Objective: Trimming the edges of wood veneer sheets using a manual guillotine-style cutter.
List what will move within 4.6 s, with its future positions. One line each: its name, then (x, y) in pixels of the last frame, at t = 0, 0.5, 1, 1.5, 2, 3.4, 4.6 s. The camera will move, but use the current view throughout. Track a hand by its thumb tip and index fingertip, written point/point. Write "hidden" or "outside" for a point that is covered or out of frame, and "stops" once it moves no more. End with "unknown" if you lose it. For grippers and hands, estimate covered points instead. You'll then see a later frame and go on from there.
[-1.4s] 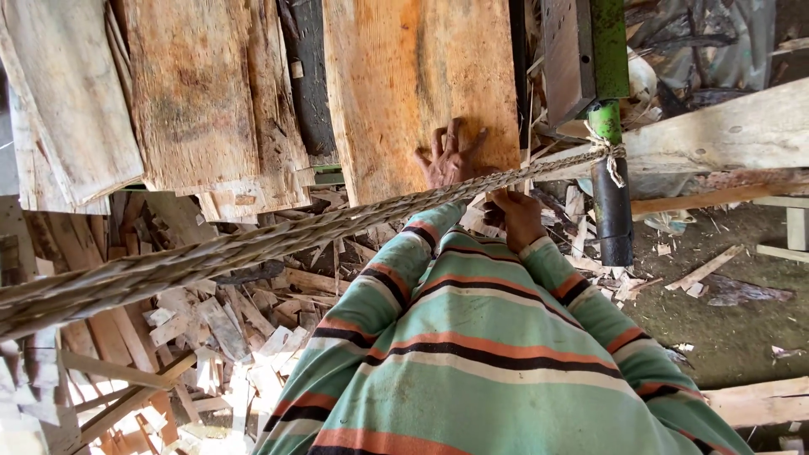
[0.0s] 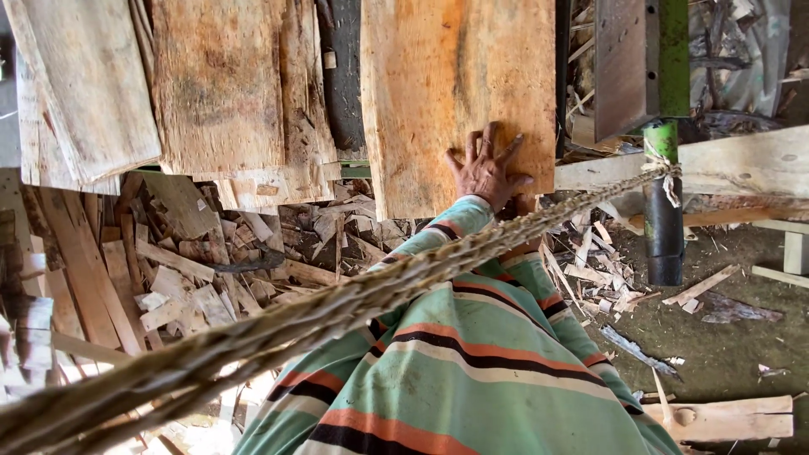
orange-stained wood veneer sheet: (458, 99) (457, 80) (457, 51) (463, 58) (473, 75) (373, 27) (284, 26)
green guillotine blade arm with black handle: (651, 88) (651, 88) (651, 88) (651, 88) (651, 88) (651, 88) (594, 28)
left hand: (531, 182)/(520, 137) (532, 186)/(520, 139) (407, 126)/(361, 102) (362, 72)/(379, 72) (378, 106)/(375, 99) (384, 108)/(388, 110) (389, 92)/(393, 99)
right hand: (503, 209)/(513, 202) (510, 234)/(512, 224) (516, 211)/(514, 219) (522, 208)/(529, 215) (519, 218)/(518, 211) (576, 176)/(572, 169) (595, 199)/(619, 195)

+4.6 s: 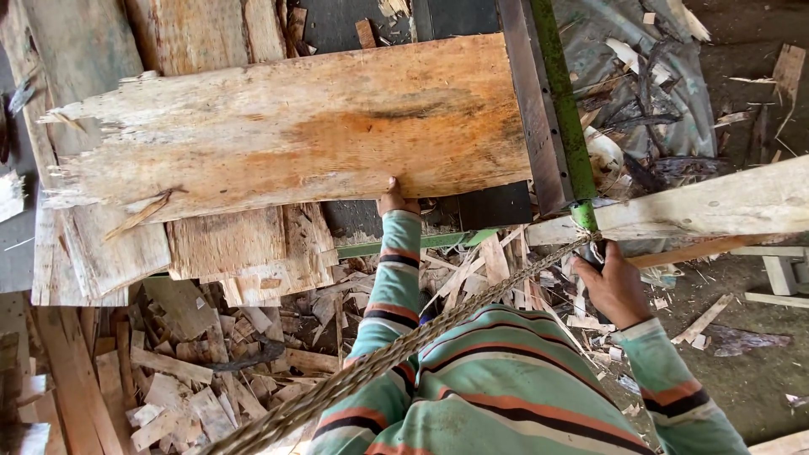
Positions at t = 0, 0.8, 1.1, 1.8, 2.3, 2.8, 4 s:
orange-stained wood veneer sheet: (297, 129) (297, 141) (284, 136) (280, 158) (323, 184) (359, 121) (433, 113)
green guillotine blade arm with black handle: (552, 126) (585, 107) (521, 117) (555, 124) (555, 124) (555, 124) (531, 135)
left hand: (388, 174)/(391, 180) (382, 185)/(386, 183) (386, 183)/(380, 184) (372, 209)/(367, 203) (328, 195)/(309, 200) (422, 159)/(396, 113) (420, 228)/(422, 228)
right hand: (578, 258)/(599, 253) (621, 247)/(645, 227) (547, 270)/(566, 251) (521, 283)/(535, 273) (507, 294)/(495, 265) (520, 271)/(506, 267) (576, 282)/(590, 253)

